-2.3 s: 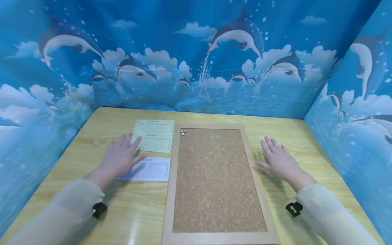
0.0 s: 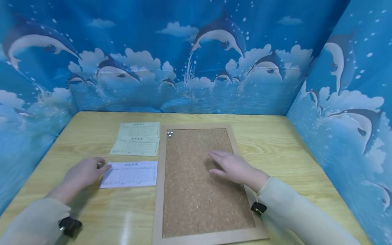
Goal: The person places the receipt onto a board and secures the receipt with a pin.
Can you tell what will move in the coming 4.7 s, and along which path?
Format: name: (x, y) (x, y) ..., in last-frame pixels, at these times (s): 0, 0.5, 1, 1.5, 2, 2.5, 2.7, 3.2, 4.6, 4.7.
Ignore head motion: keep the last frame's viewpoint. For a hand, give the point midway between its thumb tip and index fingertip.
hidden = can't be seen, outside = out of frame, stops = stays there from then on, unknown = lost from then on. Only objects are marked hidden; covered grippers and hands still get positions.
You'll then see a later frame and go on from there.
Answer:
white paper receipt: (130, 174) (130, 174) (130, 174) (130, 174) (130, 174) (130, 174) (130, 175) (130, 175) (122, 172) (122, 171)
left hand: (106, 166) (105, 168) (105, 169) (102, 168) (102, 170) (103, 170) (104, 169) (105, 170) (94, 169) (94, 169)
right hand: (209, 162) (195, 164) (187, 166) (176, 167) (165, 167) (160, 163) (159, 163) (156, 164) (150, 165) (150, 165)

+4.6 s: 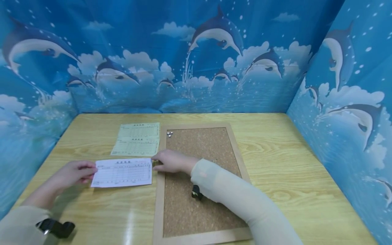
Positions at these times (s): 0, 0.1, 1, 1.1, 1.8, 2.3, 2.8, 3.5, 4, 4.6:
white paper receipt: (122, 173) (122, 172) (123, 169) (123, 169) (127, 169) (137, 166) (145, 162) (164, 156) (175, 152) (184, 148)
left hand: (95, 170) (95, 170) (96, 169) (96, 169) (100, 169) (110, 165) (120, 161) (139, 154) (151, 150) (161, 147)
right hand: (150, 166) (150, 165) (149, 163) (150, 163) (155, 162) (163, 159) (171, 156) (187, 151) (198, 148) (206, 145)

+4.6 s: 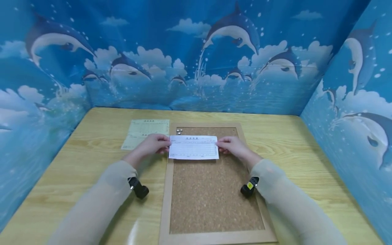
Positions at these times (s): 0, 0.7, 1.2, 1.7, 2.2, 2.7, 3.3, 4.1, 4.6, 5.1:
white paper receipt: (194, 147) (202, 145) (206, 142) (207, 140) stops
left hand: (170, 144) (179, 142) (183, 139) (185, 136) (185, 134) (188, 135) (188, 136) (187, 139) (187, 138) (190, 142)
right hand: (216, 145) (223, 141) (225, 138) (226, 136) (226, 133) (225, 134) stops

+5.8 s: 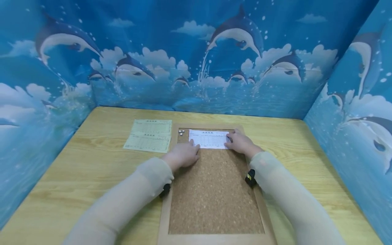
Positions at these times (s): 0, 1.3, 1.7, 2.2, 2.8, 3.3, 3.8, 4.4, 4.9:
right hand: (225, 140) (182, 134) (180, 135) (180, 137) (180, 136) stops

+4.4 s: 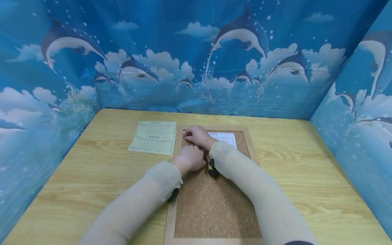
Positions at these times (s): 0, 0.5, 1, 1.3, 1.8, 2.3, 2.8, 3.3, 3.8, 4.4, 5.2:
silver thumbtack: (184, 137) (183, 135) (196, 135) (210, 132) hidden hidden hidden hidden (216, 133) stops
right hand: (183, 138) (182, 135) (195, 135) (210, 133) (214, 132) (214, 132) (214, 132) (215, 132) (214, 137) stops

